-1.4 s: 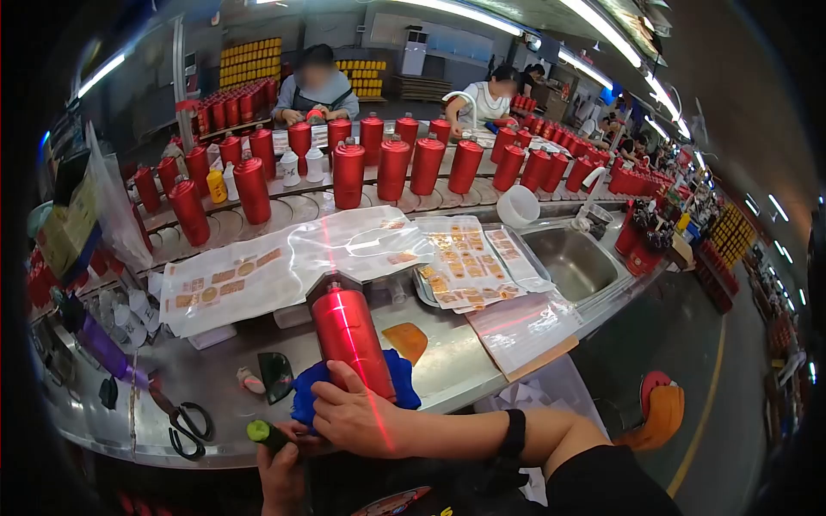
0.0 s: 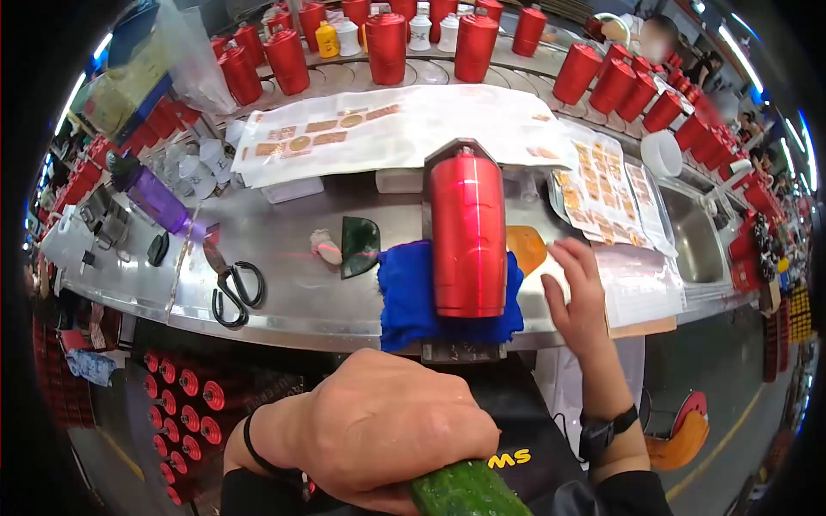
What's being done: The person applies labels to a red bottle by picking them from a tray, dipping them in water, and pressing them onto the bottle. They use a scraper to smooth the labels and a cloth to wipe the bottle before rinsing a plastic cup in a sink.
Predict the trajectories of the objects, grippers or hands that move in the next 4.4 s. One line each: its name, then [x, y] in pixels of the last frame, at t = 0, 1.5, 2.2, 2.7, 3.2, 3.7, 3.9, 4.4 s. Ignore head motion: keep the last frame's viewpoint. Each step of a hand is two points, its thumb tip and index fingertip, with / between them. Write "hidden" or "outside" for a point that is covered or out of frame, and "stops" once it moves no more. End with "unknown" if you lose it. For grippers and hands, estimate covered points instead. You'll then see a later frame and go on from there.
green cucumber piece: [467, 493] [314, 278] [323, 275] [326, 277] [329, 275] [325, 278] [325, 282] [336, 272]
left hand: [473, 495]/[447, 460] [350, 294]/[331, 272] [337, 279]/[332, 273] [342, 280]/[334, 274] [345, 280]/[336, 271] [343, 287]/[334, 277] [345, 291]/[335, 278] [366, 285]/[358, 270]
right hand: [546, 280]/[553, 247] [652, 178]/[638, 172] [599, 149]/[599, 133] [561, 140]/[546, 127] [554, 131]/[556, 127] [576, 139]/[582, 136] [583, 147]/[587, 146] [590, 143]/[602, 137]

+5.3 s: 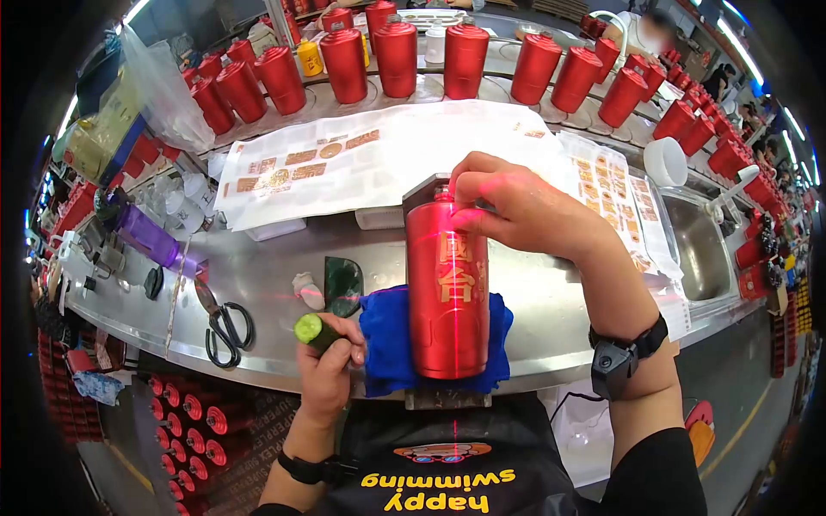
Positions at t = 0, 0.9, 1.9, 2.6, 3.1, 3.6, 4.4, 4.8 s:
green cucumber piece: [318, 334] [294, 334] [297, 335] stops
yellow-orange scraper: hidden [501, 229] [496, 284] [505, 285] [511, 265] [517, 247] [514, 243] [507, 237]
left hand: [346, 344]/[338, 329] [320, 342]/[313, 328] [322, 344]/[316, 328] stops
right hand: [461, 225]/[467, 210] [461, 269]/[460, 219] [458, 330]/[452, 278] [465, 333]/[457, 280] [491, 226]/[480, 191] [504, 220]/[499, 212] [488, 215]/[485, 207] [473, 209]/[476, 204]

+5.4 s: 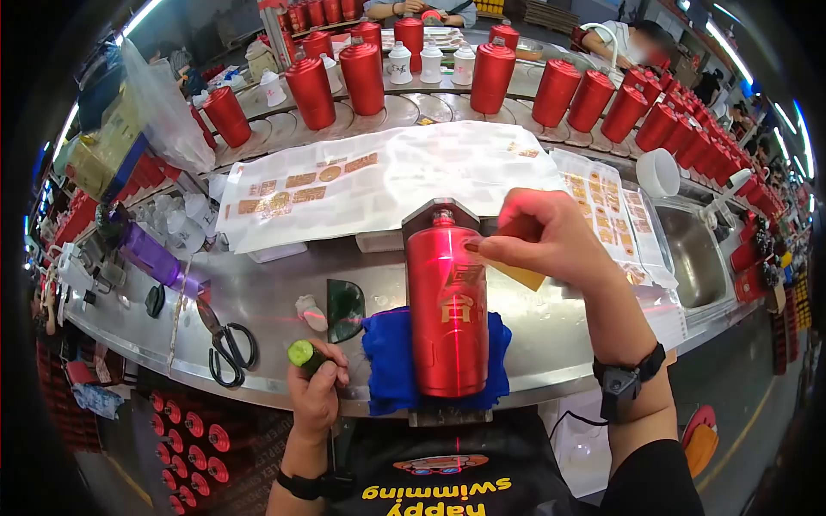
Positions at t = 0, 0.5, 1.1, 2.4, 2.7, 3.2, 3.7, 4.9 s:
yellow-orange scraper: [519, 272] [575, 189] [527, 169] hidden hidden hidden hidden hidden
gold character label: [461, 281] [536, 184] [491, 173] [455, 275] stops
right hand: [485, 245]/[509, 239] [545, 161]/[568, 163] [498, 154]/[509, 147] [506, 259]/[485, 231] [460, 301]/[458, 256] [462, 307]/[459, 257] [463, 302]/[459, 259] [464, 350]/[456, 303]

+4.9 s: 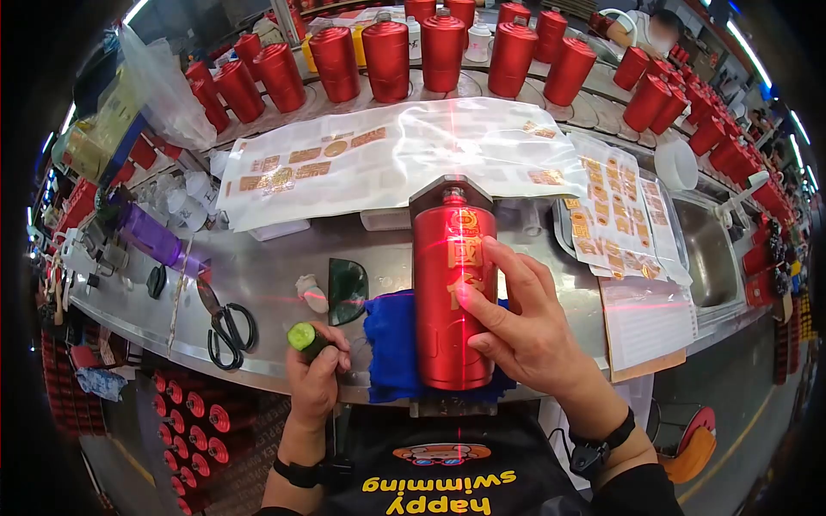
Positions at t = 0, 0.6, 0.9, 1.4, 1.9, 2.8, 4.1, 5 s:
right hand: [471, 341]/[465, 291] [471, 347]/[467, 293] [466, 346]/[463, 293] [466, 356]/[463, 304] [480, 355]/[484, 295] [465, 351]/[469, 288] [478, 353]/[495, 289] [544, 284]/[555, 271]

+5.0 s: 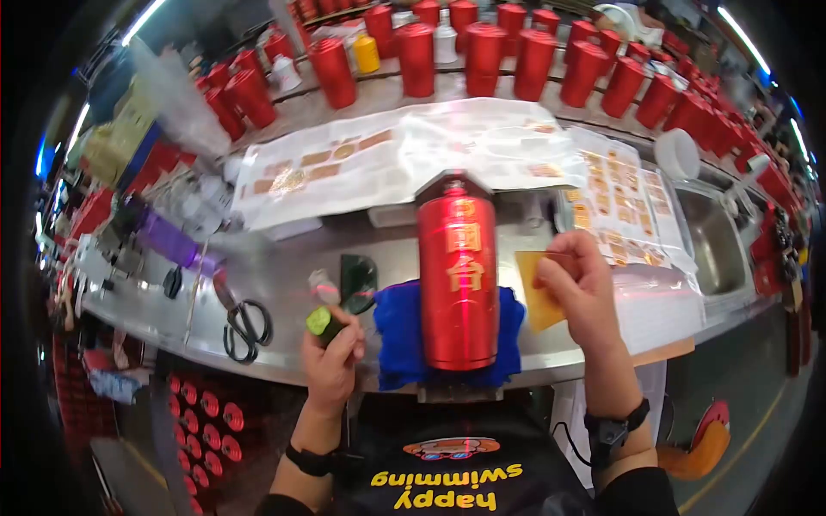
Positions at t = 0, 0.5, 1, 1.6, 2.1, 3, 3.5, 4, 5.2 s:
green cucumber piece: [327, 326] [289, 346] [288, 353] [309, 317] [364, 266] [411, 242] [410, 250] [399, 253] [410, 245]
left hand: [348, 329]/[341, 318] [305, 353]/[300, 337] [304, 362]/[291, 340] [336, 332]/[327, 310] [401, 276]/[381, 253] [468, 266]/[404, 229] [454, 265]/[404, 235] [431, 261]/[398, 239] [457, 262]/[408, 233]
right hand: [541, 265]/[551, 254] [549, 265]/[555, 258] [547, 268]/[547, 259] [544, 268]/[543, 252] [540, 279]/[524, 249] [524, 289]/[510, 244] [510, 290]/[509, 240] [466, 273]/[499, 219] [493, 254]/[492, 221]

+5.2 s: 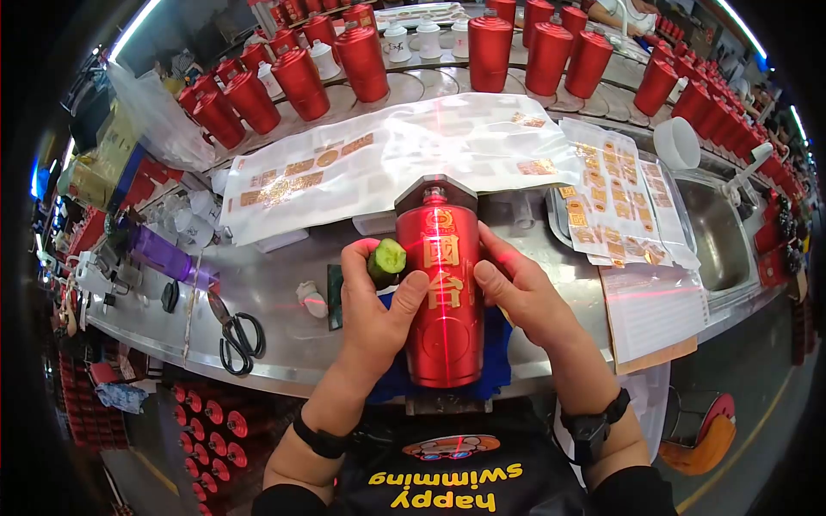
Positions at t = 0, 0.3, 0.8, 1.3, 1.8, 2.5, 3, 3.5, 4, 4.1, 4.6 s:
green cucumber piece: [386, 262] [391, 264] [370, 251] [373, 245] [383, 251] [365, 337] [386, 373] [388, 379] [409, 392] [415, 395] [402, 390]
yellow-orange scraper: hidden hidden [489, 256] [488, 234] [486, 263] hidden hidden hidden hidden hidden hidden
left hand: [433, 279]/[385, 248] [440, 283]/[387, 248] [401, 255]/[378, 240] [401, 248]/[377, 234] [428, 264]/[381, 239] [399, 335]/[373, 313] [420, 369]/[391, 345] [422, 378]/[393, 355] [420, 382]/[405, 367] [421, 383]/[408, 371] [425, 383]/[400, 365]
right hand: [473, 268]/[477, 228] [469, 277]/[476, 227] [455, 299]/[444, 244] [450, 281]/[441, 229] [447, 206]/[453, 185] [464, 344]/[466, 332] [496, 300]/[474, 264] [485, 292]/[488, 275] [442, 269]/[451, 259] [445, 230]/[453, 218] [478, 318]/[475, 303]

